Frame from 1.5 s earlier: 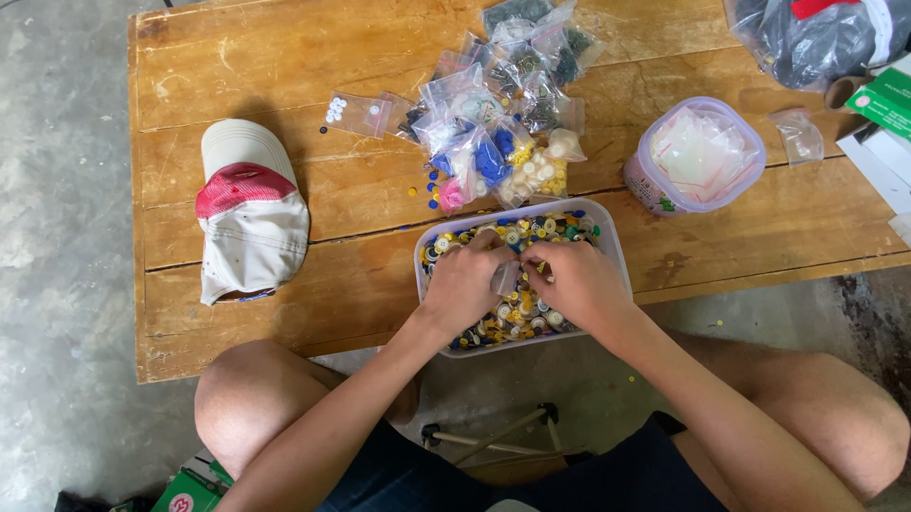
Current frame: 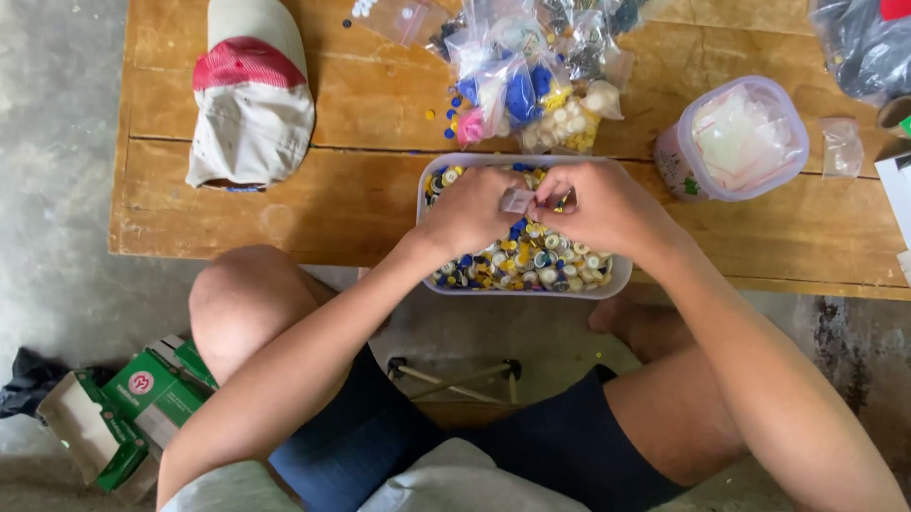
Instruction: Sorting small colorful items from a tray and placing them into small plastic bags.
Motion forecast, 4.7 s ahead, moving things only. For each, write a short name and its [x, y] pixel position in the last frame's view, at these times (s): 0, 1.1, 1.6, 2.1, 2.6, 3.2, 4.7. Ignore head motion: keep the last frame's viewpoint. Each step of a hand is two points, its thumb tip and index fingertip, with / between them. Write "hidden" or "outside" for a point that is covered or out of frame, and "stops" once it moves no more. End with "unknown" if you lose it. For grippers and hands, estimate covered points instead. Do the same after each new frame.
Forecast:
small clear zip bag: [517, 202] [481, 219] [492, 231] [502, 241] [501, 225] [494, 202] [497, 215]
left hand: [520, 211]/[529, 206] [464, 228]/[491, 210] [469, 238]/[506, 219] [479, 232]/[505, 231] [481, 228]/[508, 209] [512, 209]/[520, 200] [516, 220]/[516, 209]
right hand: [537, 217]/[538, 202] [517, 255]/[521, 248] [543, 222]/[535, 218] [557, 222]/[550, 218] [549, 234]/[548, 221] [533, 209]/[539, 202] [553, 184]/[540, 194]

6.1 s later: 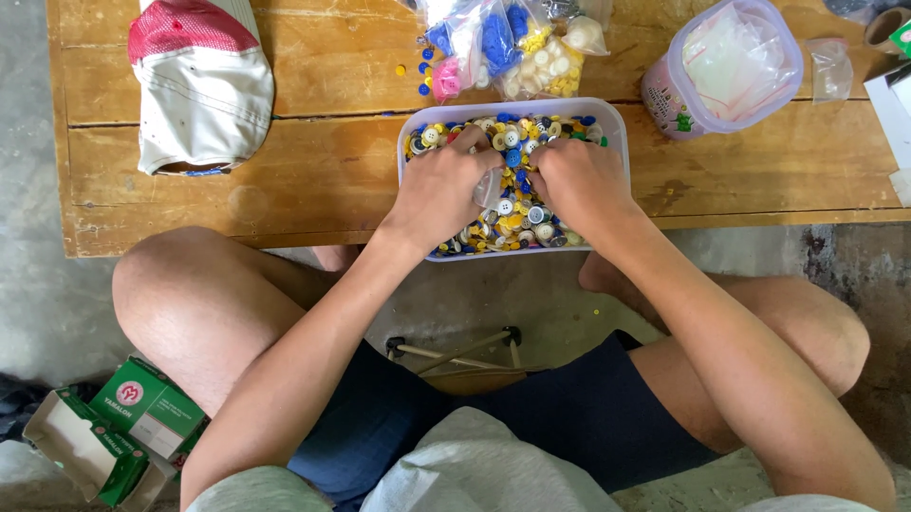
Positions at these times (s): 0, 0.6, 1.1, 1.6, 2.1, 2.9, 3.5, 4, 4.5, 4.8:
small clear zip bag: [487, 188] [489, 196] [474, 191] [490, 198] [481, 194] [496, 182] [490, 194] [488, 174] [470, 155] [494, 175]
bunch of small yellow buttons: hidden hidden hidden hidden hidden [573, 135] [543, 192] [544, 185] [546, 177] [547, 172]
left hand: [467, 195]/[499, 169] [467, 205]/[494, 187] [449, 199]/[477, 180] [466, 194]/[496, 180] [460, 201]/[485, 185] [479, 171]/[502, 172] [465, 191]/[499, 188] [478, 189]/[501, 172] [508, 155]/[511, 141] [500, 157]/[528, 148]
right hand: [538, 177]/[539, 169] [551, 159]/[545, 151] [539, 182]/[536, 168] [538, 175]/[533, 164] [534, 177]/[532, 168] [580, 121]/[562, 134] [525, 204]/[522, 195] [521, 176]/[513, 176] [517, 153]/[513, 156] [538, 134]/[516, 152]

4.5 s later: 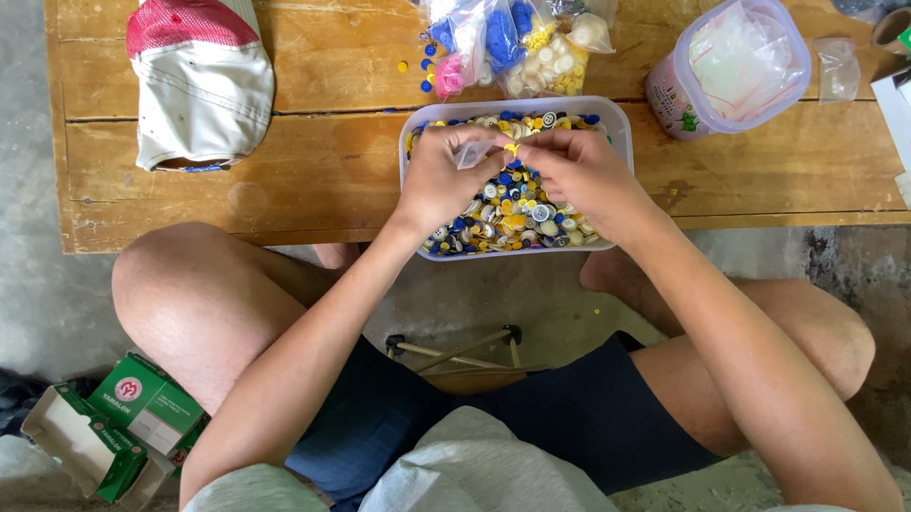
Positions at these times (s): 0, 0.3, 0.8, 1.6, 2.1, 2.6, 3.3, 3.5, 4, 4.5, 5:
small clear zip bag: [471, 155] [496, 175] [486, 155] [516, 170] [514, 168] [508, 154] [516, 167] [512, 166] [514, 166] [515, 162] [482, 135]
bunch of small yellow buttons: [548, 177] [549, 172] [557, 169] [562, 149] [551, 153] [551, 144] [551, 150] [546, 152] [520, 164] [502, 175] [497, 174]
left hand: [510, 155]/[513, 141] [502, 158]/[531, 148] [531, 158]/[528, 147] [545, 202]/[532, 158] [543, 199]/[524, 148] [547, 180]/[509, 137] [553, 190]/[550, 158] [562, 183]/[550, 154] [550, 183]/[547, 147] [550, 177]/[548, 138] [505, 127]/[501, 124]
right hand: [519, 152]/[514, 156] [540, 134]/[518, 151] [538, 135]/[533, 156] [568, 167]/[522, 139] [553, 164]/[530, 134] [550, 155]/[537, 139] [541, 157]/[537, 138] [551, 166]/[533, 135] [548, 167]/[543, 139] [529, 148]/[555, 122] [527, 186]/[525, 173]

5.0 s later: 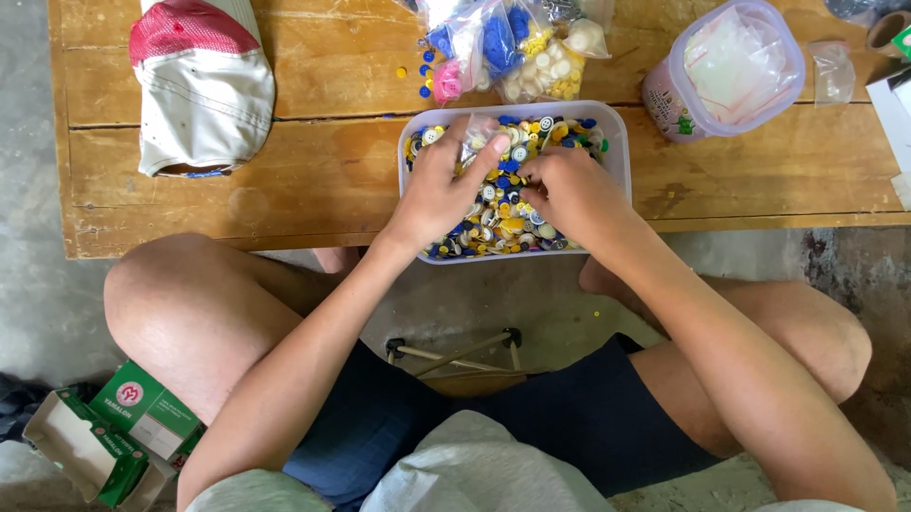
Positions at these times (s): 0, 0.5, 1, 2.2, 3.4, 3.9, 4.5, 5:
small clear zip bag: [480, 141] [498, 160] [504, 162] [433, 99] [485, 163] [501, 182] [496, 184] [482, 163]
left hand: [501, 133]/[498, 129] [527, 167]/[514, 143] [536, 180]/[527, 131] [463, 92]/[459, 89] [481, 196]/[486, 155] [499, 226]/[510, 181] [481, 213]/[504, 163] [483, 191]/[486, 157]
right hand: [525, 190]/[523, 178] [532, 181]/[529, 176] [541, 143]/[545, 128] [539, 172]/[549, 170] [517, 188]/[511, 185] [517, 196]/[521, 189] [525, 221]/[523, 213] [509, 236]/[490, 217]

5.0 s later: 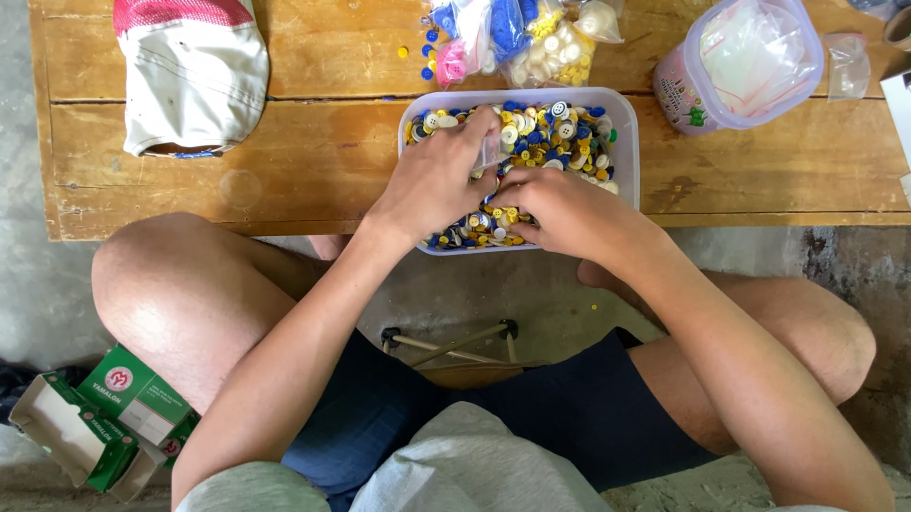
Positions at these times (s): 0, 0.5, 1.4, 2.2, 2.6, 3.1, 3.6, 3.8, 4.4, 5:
small clear zip bag: [488, 149] [494, 170] [484, 160] [488, 178] [498, 177] [497, 171] [500, 166] [505, 163] [495, 132] [477, 111]
left hand: [488, 180]/[493, 143] [497, 199]/[504, 158] [491, 184]/[485, 158] [490, 197]/[482, 180] [495, 194]/[489, 178] [509, 190]/[494, 175] [537, 187]/[508, 172] [536, 184]/[517, 177] [523, 153]/[505, 122] [509, 98]/[494, 116]
right hand: [514, 227]/[494, 207] [508, 209]/[504, 207] [523, 183]/[506, 176] [514, 189]/[509, 177] [520, 180]/[513, 176] [536, 163]/[520, 145] [523, 158]/[493, 138] [520, 163]/[500, 138] [559, 162]/[545, 154] [537, 164]/[526, 150]

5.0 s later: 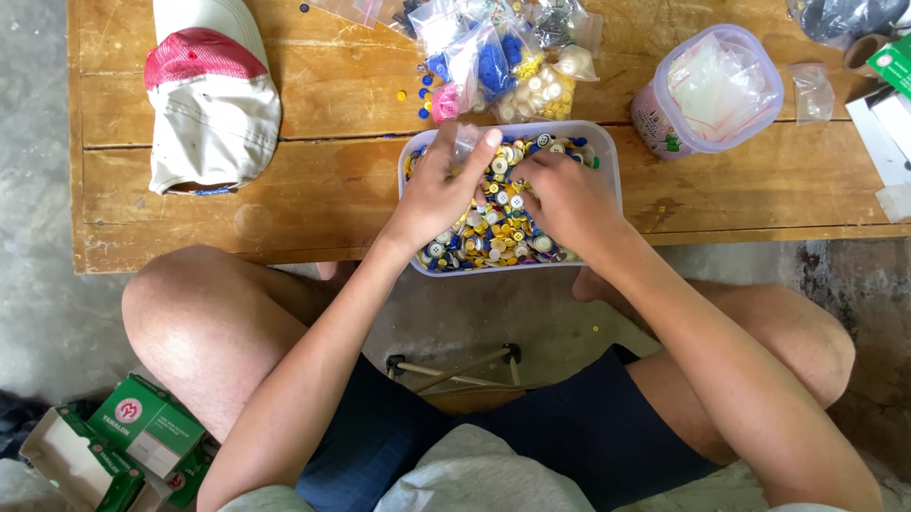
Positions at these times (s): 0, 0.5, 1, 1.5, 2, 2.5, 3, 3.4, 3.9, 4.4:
small clear zip bag: [465, 145] [477, 152] [471, 154] [474, 185] [484, 190] [483, 195] [478, 185] [492, 232] [497, 235] [472, 174]
left hand: [492, 133]/[482, 150] [505, 157]/[485, 121] [488, 177]/[478, 139] [467, 210]/[468, 172] [468, 210]/[491, 173] [472, 215]/[494, 173] [471, 203]/[489, 158] [484, 249]/[495, 229] [476, 242]/[487, 231] [498, 181]/[503, 176]
right hand: [526, 191]/[515, 178] [520, 199]/[514, 193] [503, 183]/[495, 180] [499, 193]/[492, 183] [517, 226]/[509, 220] [518, 236]/[513, 229] [512, 243]/[512, 236] [518, 227]/[523, 226] [516, 227]/[521, 226] [510, 191]/[503, 176]

